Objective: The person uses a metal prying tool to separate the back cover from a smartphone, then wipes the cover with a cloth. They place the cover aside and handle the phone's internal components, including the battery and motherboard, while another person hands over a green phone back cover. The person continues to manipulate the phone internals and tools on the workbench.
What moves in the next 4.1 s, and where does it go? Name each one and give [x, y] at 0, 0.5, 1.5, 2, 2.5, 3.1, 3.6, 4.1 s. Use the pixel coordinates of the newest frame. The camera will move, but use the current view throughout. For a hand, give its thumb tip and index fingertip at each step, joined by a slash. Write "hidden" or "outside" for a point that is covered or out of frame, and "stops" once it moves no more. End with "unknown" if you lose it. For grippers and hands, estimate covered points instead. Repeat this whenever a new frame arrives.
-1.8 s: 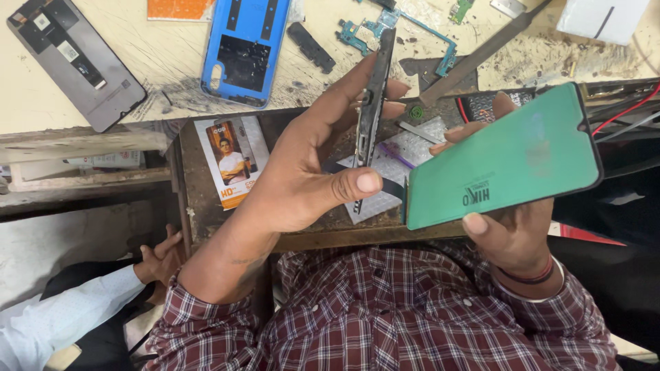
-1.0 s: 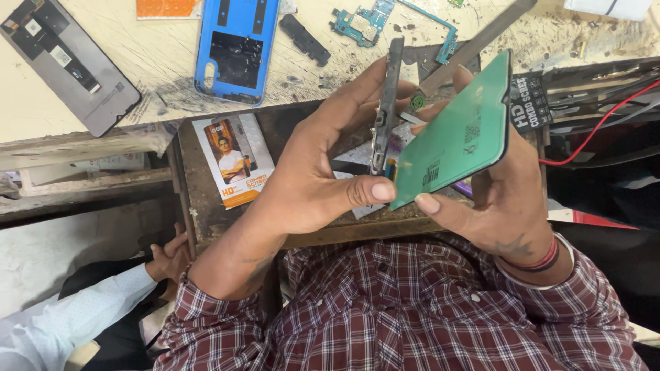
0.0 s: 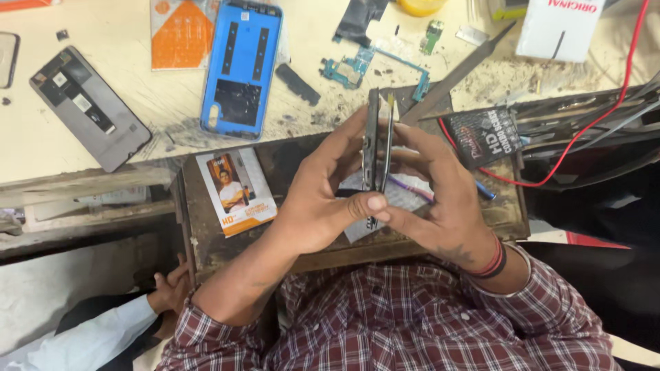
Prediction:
opened smartphone chassis with white battery: [371, 149] [368, 151] [399, 143] [375, 154] [342, 141] stops
replacement screen with green film: [388, 146] [374, 149] hidden hidden hidden hidden hidden hidden
left hand: [384, 203]/[366, 108] [386, 194]/[369, 108] [376, 161]/[370, 114] [385, 165]/[403, 138] [354, 147]/[378, 115] [369, 157]/[378, 115] [363, 153]/[374, 115] [362, 152]/[374, 116]
right hand: [378, 210]/[403, 127] [372, 202]/[383, 139] [427, 187]/[402, 160] [411, 196]/[384, 172] [389, 224]/[387, 211] [419, 213]/[414, 205] [411, 207]/[398, 200] [410, 204]/[403, 199]

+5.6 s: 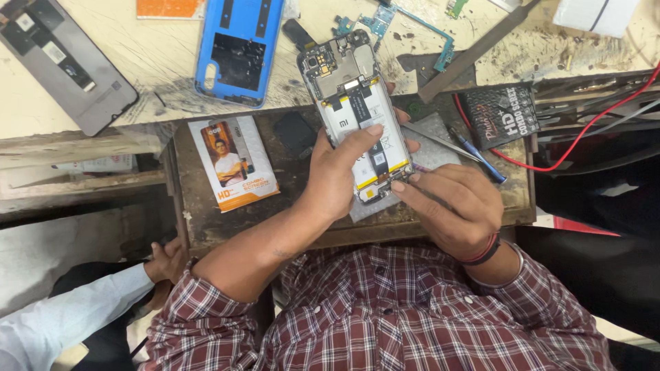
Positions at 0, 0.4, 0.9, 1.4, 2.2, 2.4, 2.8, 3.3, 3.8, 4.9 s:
opened smartphone chassis with white battery: [356, 116] [360, 116] [361, 117] [358, 117] [356, 116] [357, 115] [381, 124] [394, 132] [393, 134] [365, 133]
left hand: [375, 129]/[388, 93] [374, 128]/[392, 107] [377, 124]/[397, 112] [375, 124]/[396, 111] [371, 123]/[394, 114] [374, 122]/[396, 114] [393, 134]/[413, 119] [403, 149]/[411, 141] [406, 154]/[408, 147] [376, 142]/[400, 131]
right hand: [409, 194]/[398, 186] [405, 189]/[406, 172] [398, 193]/[406, 172] [405, 188]/[403, 174] [413, 186]/[401, 172] [412, 186]/[401, 172] [420, 178]/[426, 154] [414, 135]/[402, 103] [418, 139]/[398, 105] [593, 219]/[642, 158]

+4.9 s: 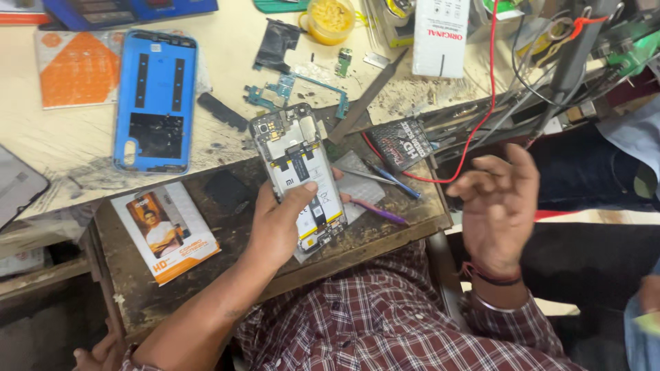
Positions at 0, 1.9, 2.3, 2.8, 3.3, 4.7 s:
opened smartphone chassis with white battery: [299, 177] [327, 159] [338, 157] [343, 159] [336, 158] [326, 173]
left hand: [311, 183]/[330, 169] [335, 165]/[347, 152] [341, 165]/[354, 148] [347, 166]/[357, 149] [342, 166]/[353, 148] [338, 188]/[346, 179]

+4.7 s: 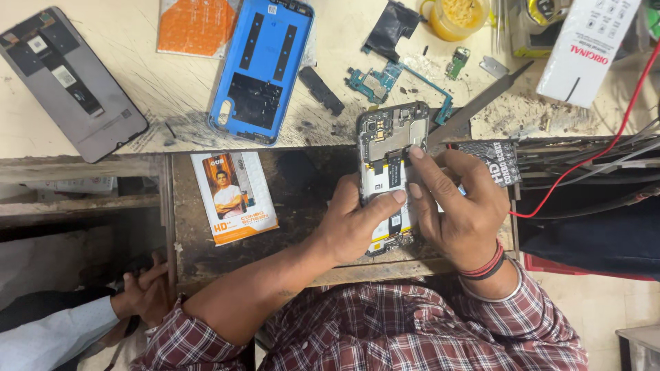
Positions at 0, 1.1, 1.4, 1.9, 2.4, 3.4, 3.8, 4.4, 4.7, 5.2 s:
opened smartphone chassis with white battery: [392, 177] [402, 176] [409, 176] [410, 175] [409, 180] [397, 199] [397, 207] [397, 214] [397, 217] [398, 198]
left hand: [400, 197]/[409, 188] [412, 194]/[412, 180] [417, 195]/[417, 181] [420, 198]/[415, 177] [419, 210]/[411, 192] [398, 210]/[420, 191] [397, 217]/[421, 195] [398, 226]/[423, 204] [399, 232]/[423, 212] [396, 210]/[420, 189]
right hand: [416, 180]/[417, 152] [422, 178]/[427, 153] [432, 176]/[418, 156] [434, 179]/[417, 153] [430, 191]/[415, 157] [443, 203]/[418, 170] [449, 197]/[421, 177] [454, 204]/[423, 184] [457, 204]/[423, 188] [461, 199]/[430, 177]

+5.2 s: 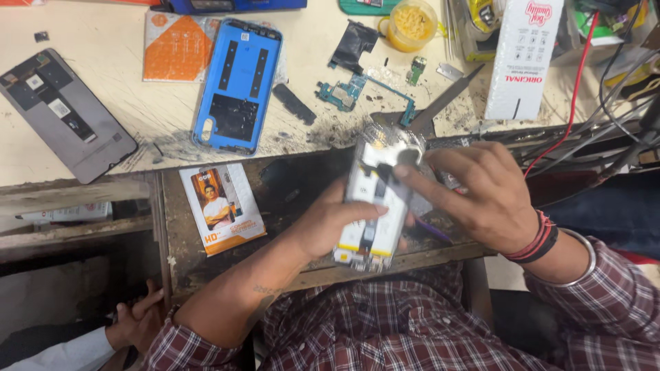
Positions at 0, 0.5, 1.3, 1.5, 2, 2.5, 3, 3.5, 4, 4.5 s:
opened smartphone chassis with white battery: [378, 196] [334, 157] [333, 161] [328, 164] [334, 164] [328, 177] [334, 171] [351, 184] [308, 169] [306, 171]
purple pry tool: [431, 230] [431, 230] hidden hidden hidden hidden hidden hidden [409, 166] [425, 163]
metal tweezers: hidden [412, 183] [412, 183] [412, 183] [412, 183] [412, 183] [412, 183] [401, 178] [392, 173] [403, 164]
bubble wrap pouch: hidden [396, 182] [396, 182] [396, 182] [396, 182] [396, 182] [396, 182] [396, 182] [396, 182] [385, 198]
left hand: [377, 207]/[400, 186] [339, 161]/[360, 140] [336, 161]/[358, 150] [329, 163]/[356, 153] [336, 165]/[364, 148] [317, 158]/[350, 140] [323, 154]/[358, 142] [342, 174]/[367, 137] [308, 166]/[334, 129] [308, 170]/[330, 122]
right hand: [437, 191]/[405, 172] [546, 211]/[576, 187] [383, 227]/[370, 214] [374, 233]/[366, 214] [360, 226]/[344, 213] [365, 245]/[350, 235] [390, 233]/[385, 230] [416, 224]/[402, 193] [418, 194]/[424, 186] [389, 233]/[388, 196]

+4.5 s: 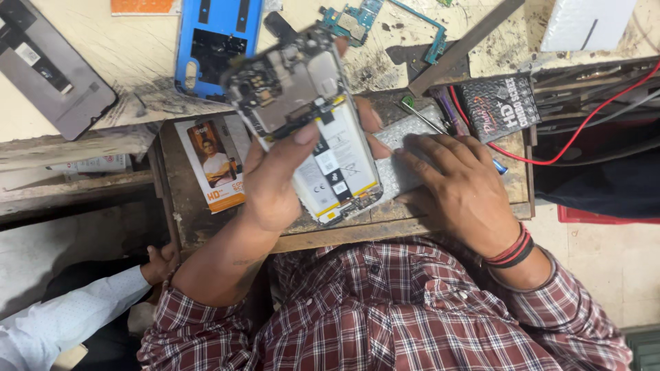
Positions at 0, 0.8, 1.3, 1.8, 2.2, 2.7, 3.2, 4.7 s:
opened smartphone chassis with white battery: [307, 126] [258, 125] [376, 162] [376, 173] [377, 174] [380, 173] [375, 174] [372, 176]
small black plastic speaker cover: [278, 26] [278, 26] [278, 26] [278, 26] [278, 26] [295, 40] [436, 147] [425, 172]
bubble wrap pouch: [397, 160] [389, 180] [376, 199] stops
left hand: [308, 126]/[338, 65] [248, 121]/[282, 42] [368, 169]/[368, 122] [349, 219]/[337, 132] [348, 214]/[336, 135] [350, 211]/[337, 138] [345, 212]/[330, 133] [337, 210]/[316, 140]
right hand: [407, 191]/[408, 151] [393, 142]/[383, 132] [414, 190]/[401, 179] [410, 175]/[396, 144] [384, 134]/[385, 115] [322, 56]/[343, 38] [454, 150]/[458, 134] [422, 191]/[418, 144]

